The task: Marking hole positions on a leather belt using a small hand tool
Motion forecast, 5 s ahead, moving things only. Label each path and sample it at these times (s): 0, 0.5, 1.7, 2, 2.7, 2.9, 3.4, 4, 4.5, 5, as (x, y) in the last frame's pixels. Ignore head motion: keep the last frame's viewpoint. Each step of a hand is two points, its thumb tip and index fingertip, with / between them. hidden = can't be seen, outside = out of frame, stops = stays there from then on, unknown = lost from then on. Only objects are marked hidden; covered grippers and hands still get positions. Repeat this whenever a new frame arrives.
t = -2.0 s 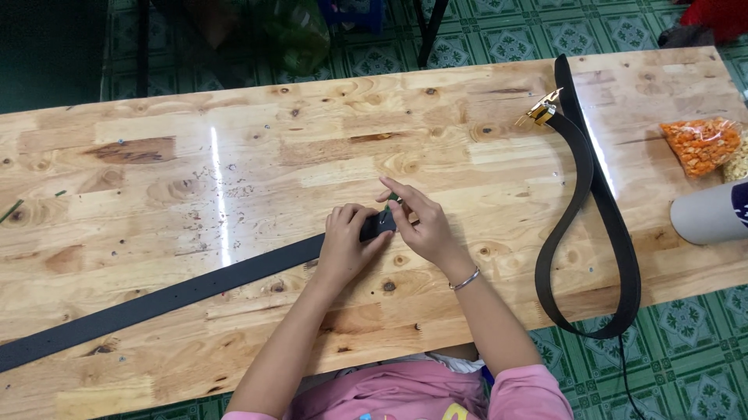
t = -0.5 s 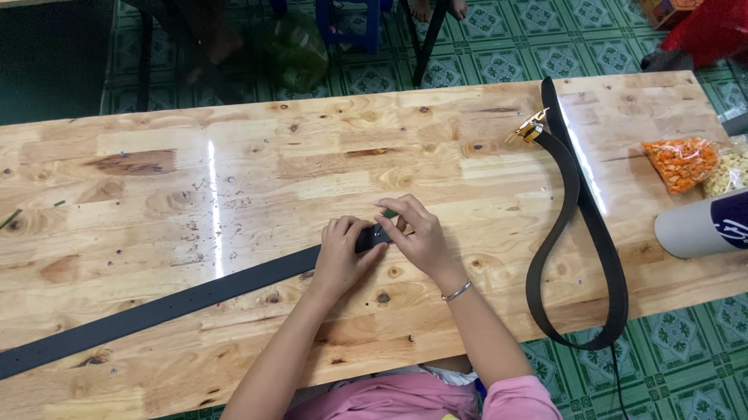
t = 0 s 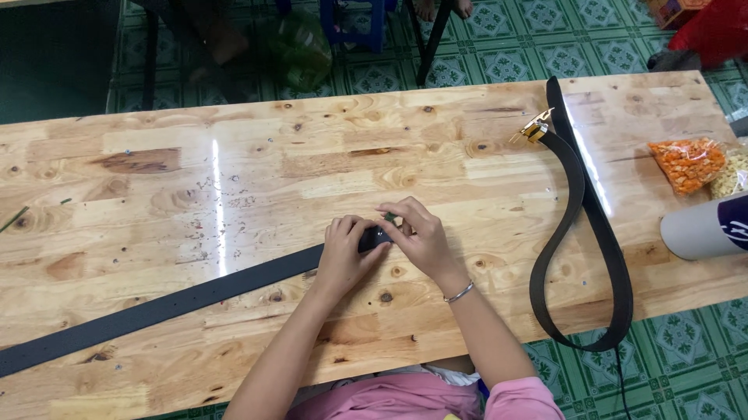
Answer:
right hand: (381, 221)/(378, 203) (381, 220)/(375, 205) (393, 213)/(382, 192) (383, 218)/(381, 200) (393, 214)/(383, 197) (393, 214)/(383, 200) (389, 215)/(379, 197) stops

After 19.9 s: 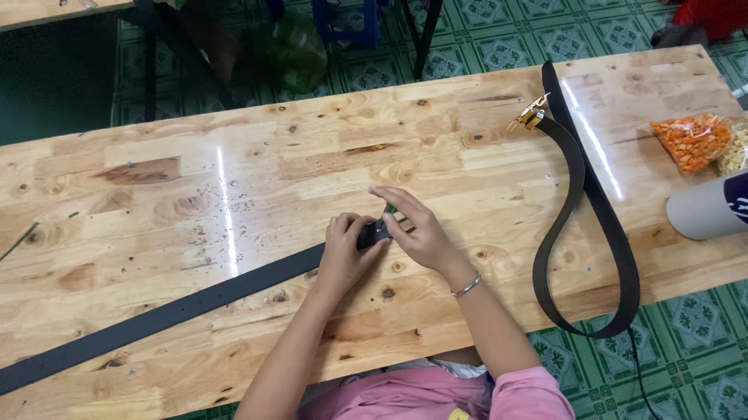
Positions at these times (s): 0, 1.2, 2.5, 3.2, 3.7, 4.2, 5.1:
left hand: (387, 241)/(374, 221) (387, 242)/(373, 222) (386, 241)/(375, 222) (387, 241)/(374, 223) (388, 243)/(376, 218) (388, 244)/(376, 219) (388, 242)/(358, 197)
right hand: (383, 214)/(371, 188) (378, 215)/(371, 200) (381, 212)/(377, 197) (382, 209)/(373, 194) (392, 207)/(377, 188) (381, 212)/(378, 195) (381, 217)/(376, 204)

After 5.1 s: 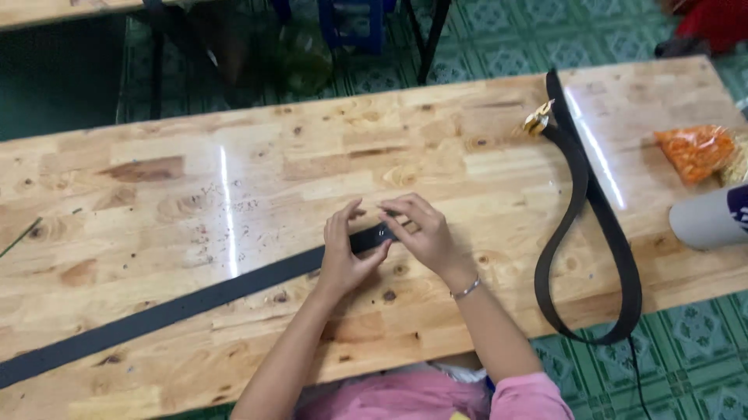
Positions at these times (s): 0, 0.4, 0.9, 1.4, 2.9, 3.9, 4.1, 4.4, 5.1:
left hand: (389, 245)/(360, 199) (384, 238)/(323, 194) (392, 247)/(375, 213) (387, 245)/(375, 223) (386, 246)/(375, 224) (386, 246)/(375, 225) (386, 246)/(375, 224) (388, 242)/(380, 220) (388, 237)/(382, 226)
right hand: (383, 219)/(378, 206) (385, 214)/(395, 194) (392, 208)/(386, 199) (381, 215)/(383, 203) (380, 217)/(385, 207) (380, 212)/(385, 202) (391, 213)/(387, 204) (387, 214)/(384, 207) (375, 223)/(383, 216)

